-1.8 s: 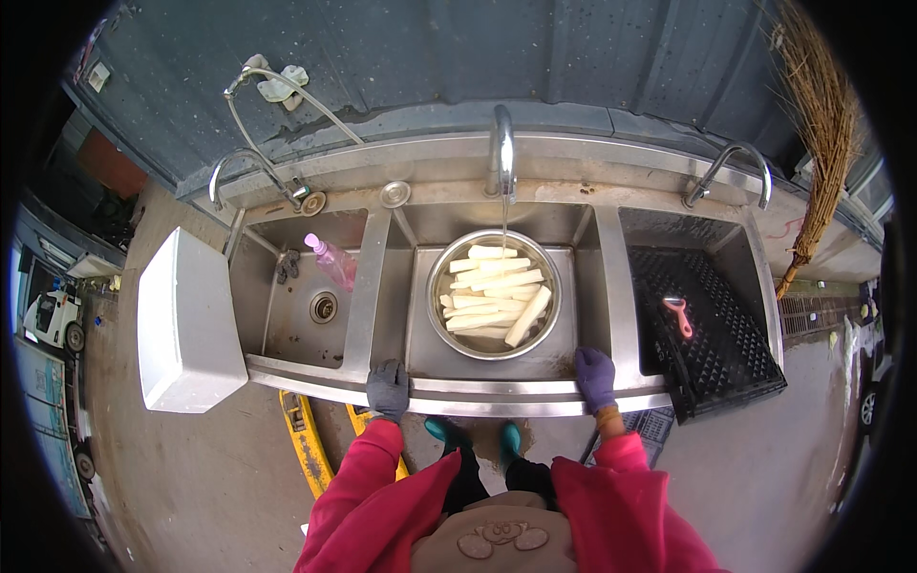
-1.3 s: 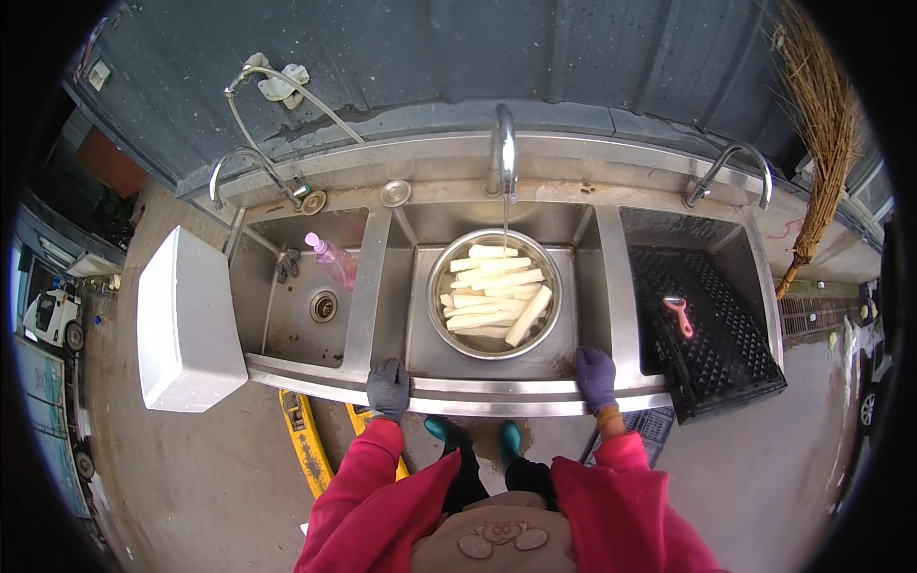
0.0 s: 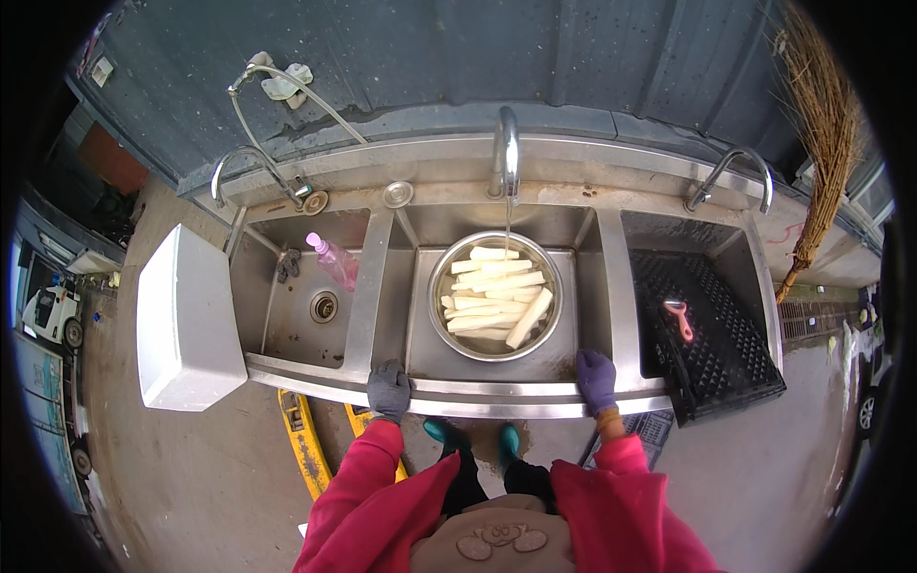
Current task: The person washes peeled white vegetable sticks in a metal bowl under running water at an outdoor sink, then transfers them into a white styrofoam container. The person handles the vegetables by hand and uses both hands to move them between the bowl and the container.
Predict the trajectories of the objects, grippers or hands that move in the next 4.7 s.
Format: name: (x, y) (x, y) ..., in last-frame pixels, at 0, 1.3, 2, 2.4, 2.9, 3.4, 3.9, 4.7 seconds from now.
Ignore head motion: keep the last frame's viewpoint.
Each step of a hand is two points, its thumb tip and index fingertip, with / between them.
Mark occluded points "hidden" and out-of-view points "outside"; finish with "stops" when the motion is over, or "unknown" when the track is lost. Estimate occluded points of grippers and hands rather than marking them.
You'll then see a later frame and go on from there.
right hand: (580, 354)/(580, 354) (580, 356)/(582, 356) (545, 333)/(541, 299) (510, 332)/(501, 286) (505, 324)/(507, 301) (507, 291)/(513, 258) (499, 305)/(504, 284) (499, 311)/(503, 280)

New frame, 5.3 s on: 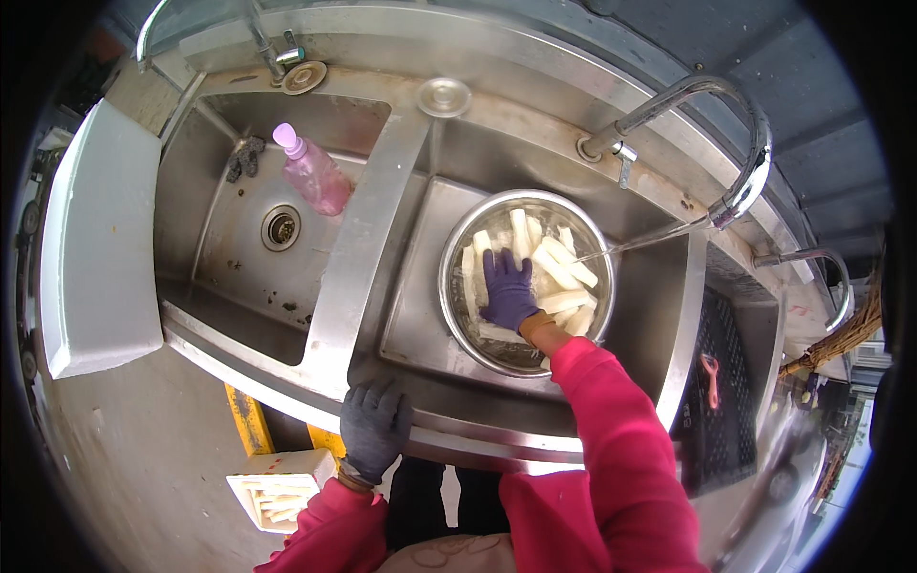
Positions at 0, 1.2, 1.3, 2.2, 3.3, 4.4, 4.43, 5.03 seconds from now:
right hand: (481, 307)/(490, 249) (536, 274)/(554, 249) (522, 285)/(544, 247) (504, 295)/(515, 302) (481, 287)/(518, 251) (480, 292)/(506, 252) (473, 298)/(504, 254) (477, 287)/(511, 246)

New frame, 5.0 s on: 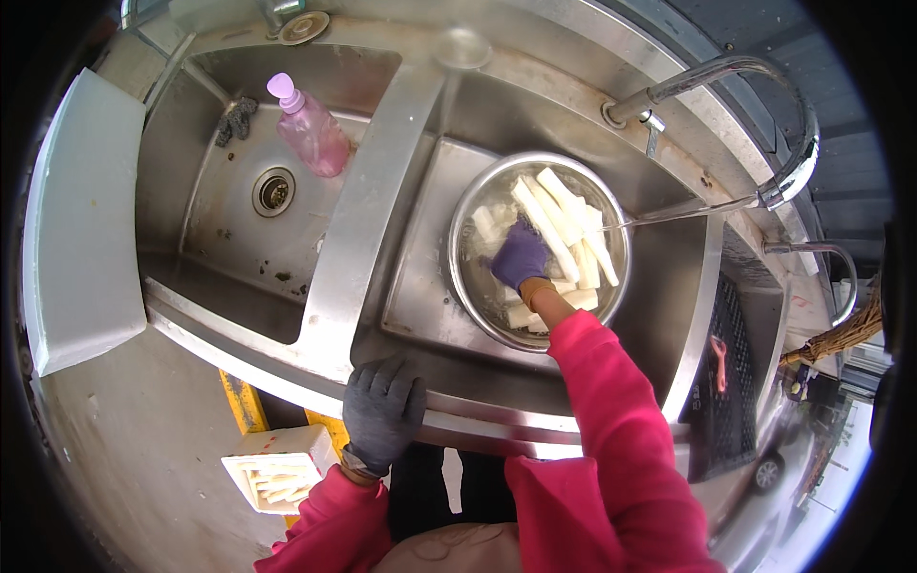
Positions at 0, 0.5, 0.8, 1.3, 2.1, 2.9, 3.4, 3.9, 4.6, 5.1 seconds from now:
peeled white vegetable sticks: (547, 245) (535, 250) (533, 248) (543, 246) (526, 253) (528, 249) (521, 250) (524, 247) (532, 247) (539, 247)
left hand: (415, 385)/(412, 370) (416, 384)/(411, 368) (416, 383)/(411, 367) (413, 381)/(409, 368) (410, 380)/(406, 369) (407, 382)/(404, 369) (411, 383)/(408, 369) (413, 383)/(410, 371) (412, 382)/(409, 369) (505, 315)/(526, 283)
right hand: (485, 255)/(522, 213) (512, 241)/(515, 232) (521, 237)/(539, 203) (475, 259)/(510, 222) (556, 244)/(578, 223) (561, 245)/(573, 229) (542, 251)/(558, 235) (533, 257)/(557, 218) (541, 300)/(544, 288) (544, 292)/(541, 272)

